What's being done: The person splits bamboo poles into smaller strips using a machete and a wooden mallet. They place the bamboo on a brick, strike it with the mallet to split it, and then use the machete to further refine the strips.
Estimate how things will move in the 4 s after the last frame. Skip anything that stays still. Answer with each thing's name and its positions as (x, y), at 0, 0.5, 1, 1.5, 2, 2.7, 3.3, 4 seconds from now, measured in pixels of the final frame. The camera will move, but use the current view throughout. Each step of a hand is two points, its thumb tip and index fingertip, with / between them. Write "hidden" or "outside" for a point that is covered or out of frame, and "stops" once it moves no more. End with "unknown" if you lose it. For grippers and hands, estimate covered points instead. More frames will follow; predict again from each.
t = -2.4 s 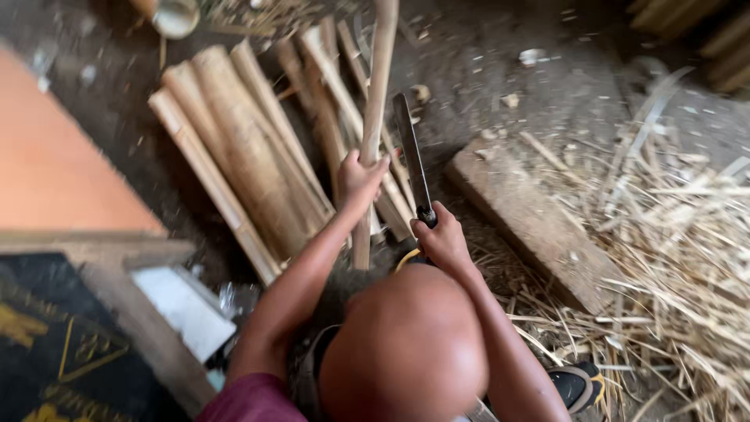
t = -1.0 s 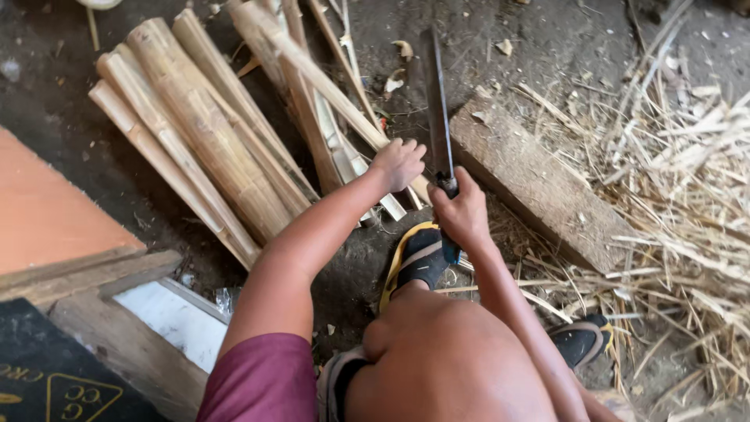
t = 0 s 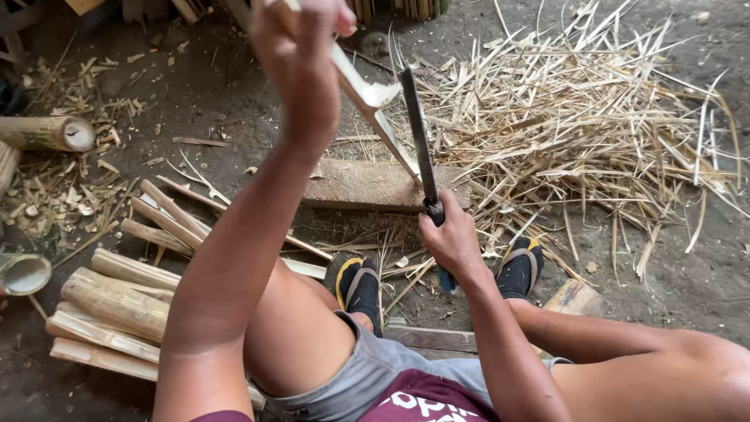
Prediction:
machete with black handle: (421, 147) (371, 144) (391, 176) (369, 167) (421, 200) (360, 152) (391, 173) (361, 162)
pale bamboo strip with protruding node: (363, 100) (335, 123) (332, 158) (319, 140) (323, 125) (329, 167) (326, 156) (300, 143)
left hand: (324, 13)/(326, 30) (218, 43)/(260, 76) (231, 92)/(264, 127) (214, 73)/(253, 108) (224, 51)/(261, 90) (244, 106)/(258, 130) (231, 107)/(242, 130) (195, 65)/(218, 97)
right hand: (426, 215)/(434, 203) (390, 230)/(402, 224) (412, 244)/(418, 232) (410, 226)/(416, 218) (421, 232)/(431, 222) (396, 234)/(404, 226) (412, 221)/(421, 205) (399, 228)/(405, 212)

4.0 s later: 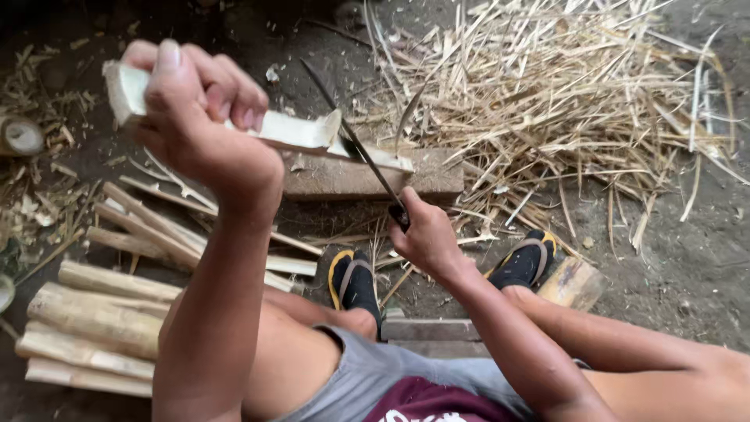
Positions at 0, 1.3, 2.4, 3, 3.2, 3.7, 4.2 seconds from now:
machete with black handle: (357, 144) (426, 173) (403, 170) (419, 169) (350, 140) (384, 154) (416, 172)
pale bamboo strip with protruding node: (293, 131) (312, 134) (309, 144) (281, 148) (302, 147) (280, 135) (279, 126)
left hand: (159, 40)/(191, 80) (197, 78)/(241, 94) (228, 65)/(243, 126) (158, 58)/(187, 112) (210, 90)/(232, 136) (159, 74)/(187, 125) (151, 45)/(183, 96)
right hand: (399, 215)/(405, 197) (429, 221)/(440, 212) (411, 213)/(418, 198) (432, 210)/(438, 196) (395, 236)/(405, 224) (404, 216)/(410, 195) (423, 209)/(430, 186)

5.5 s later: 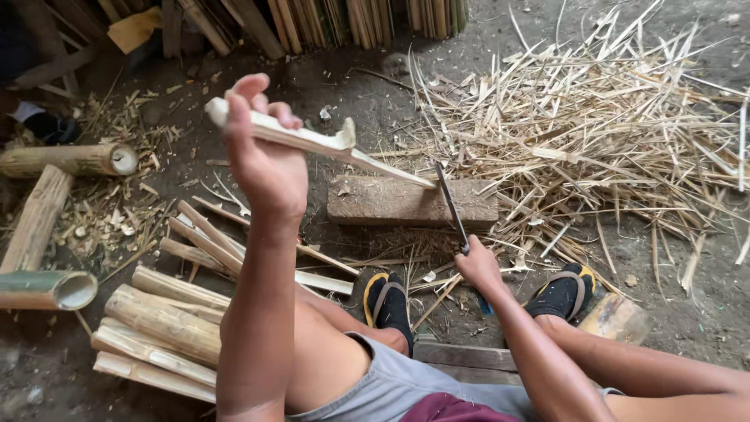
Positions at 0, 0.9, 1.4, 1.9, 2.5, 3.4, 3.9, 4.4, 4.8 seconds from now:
machete with black handle: (451, 207) (400, 191) (444, 199) (446, 203) (380, 178) (436, 209) (448, 212) (474, 205) (477, 200)
pale bamboo strip with protruding node: (326, 144) (340, 159) (325, 140) (319, 152) (348, 169) (330, 150) (347, 140) (411, 253) (340, 100)
left hand: (234, 99)/(268, 96) (277, 99)/(281, 138) (255, 79)/(268, 124) (239, 91)/(261, 132) (282, 113)/(300, 148) (250, 90)/(271, 125) (281, 84)/(294, 75) (405, 178)/(413, 184) (375, 103)/(379, 114)
right hand: (458, 251)/(466, 244) (420, 243)/(427, 217) (452, 241)/(459, 225) (454, 240)/(463, 233) (428, 253)/(431, 242) (441, 249)/(450, 236) (461, 257)/(468, 243) (469, 255)/(471, 251) (471, 247)/(483, 238)

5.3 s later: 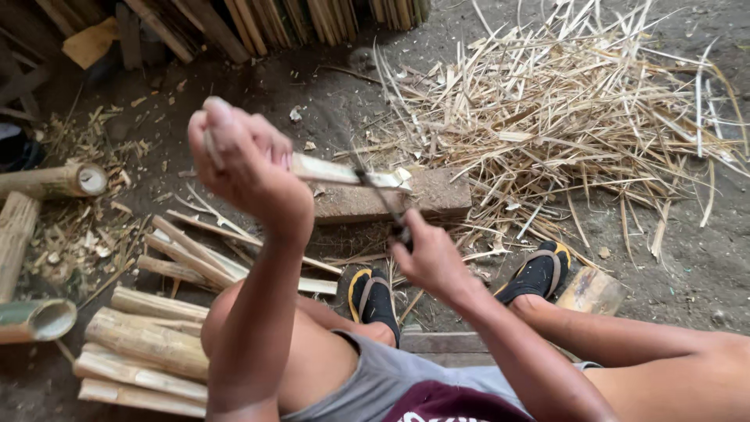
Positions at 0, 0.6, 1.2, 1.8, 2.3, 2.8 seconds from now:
machete with black handle: (369, 178) (384, 168) (370, 170) (395, 173) (403, 112) (421, 97)
pale bamboo strip with protruding node: (311, 169) (303, 163) (303, 171) (306, 143) (320, 160) (320, 169)
left hand: (216, 106)/(248, 126) (187, 114)/(229, 147) (204, 126)/(234, 162) (186, 98)/(257, 117) (227, 77)/(265, 75) (231, 70)/(219, 31)
right hand: (401, 245)/(407, 231) (401, 226)/(407, 213) (399, 240)/(407, 226) (399, 216)/(408, 206) (410, 199)/(414, 191) (409, 190)/(416, 180)

